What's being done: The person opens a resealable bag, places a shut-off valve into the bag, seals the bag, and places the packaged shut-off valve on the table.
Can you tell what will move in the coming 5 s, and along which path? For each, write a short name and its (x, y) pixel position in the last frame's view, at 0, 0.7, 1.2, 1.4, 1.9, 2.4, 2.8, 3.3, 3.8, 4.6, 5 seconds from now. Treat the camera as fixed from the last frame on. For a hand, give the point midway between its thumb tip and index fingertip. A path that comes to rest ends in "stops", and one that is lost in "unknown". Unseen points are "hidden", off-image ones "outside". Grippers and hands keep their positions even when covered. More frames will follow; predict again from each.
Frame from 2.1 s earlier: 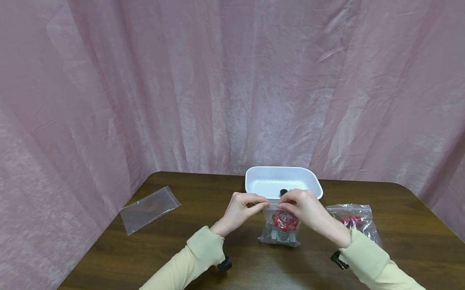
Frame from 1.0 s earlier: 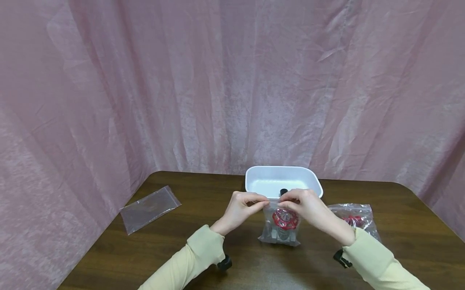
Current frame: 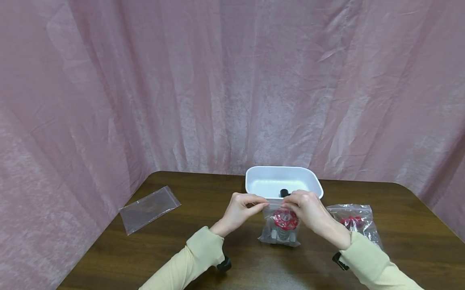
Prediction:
right hand: (280, 205) (284, 208) (283, 208) (283, 207) (283, 207) (280, 205) (282, 206) (285, 208) (285, 207) (289, 209) (290, 209)

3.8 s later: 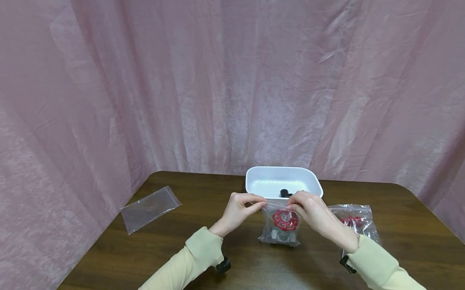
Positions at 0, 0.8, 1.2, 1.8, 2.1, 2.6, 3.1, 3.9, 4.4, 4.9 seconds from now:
right hand: (285, 207) (289, 208) (290, 209) (289, 208) (290, 207) (294, 209) (295, 207) (301, 211) (297, 211) (293, 209)

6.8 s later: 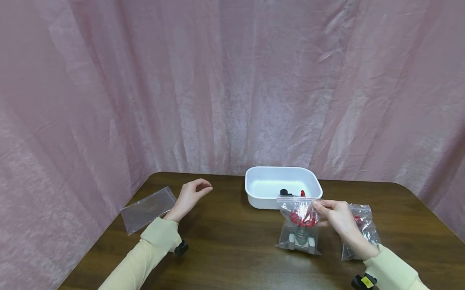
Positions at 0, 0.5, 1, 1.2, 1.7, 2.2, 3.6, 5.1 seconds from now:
clear bag with silver red-wheel valve: (299, 226) (305, 229) (308, 231) stops
empty clear resealable bag: (150, 209) (150, 209) (150, 209) (151, 209) (152, 208) (154, 206) (175, 198) hidden
left hand: (210, 187) (174, 189) (157, 195) (155, 197) (152, 199) (153, 198) (172, 186) unknown
right hand: (309, 202) (312, 203) (313, 207) (313, 208) (311, 208) (310, 209) (307, 212) unknown

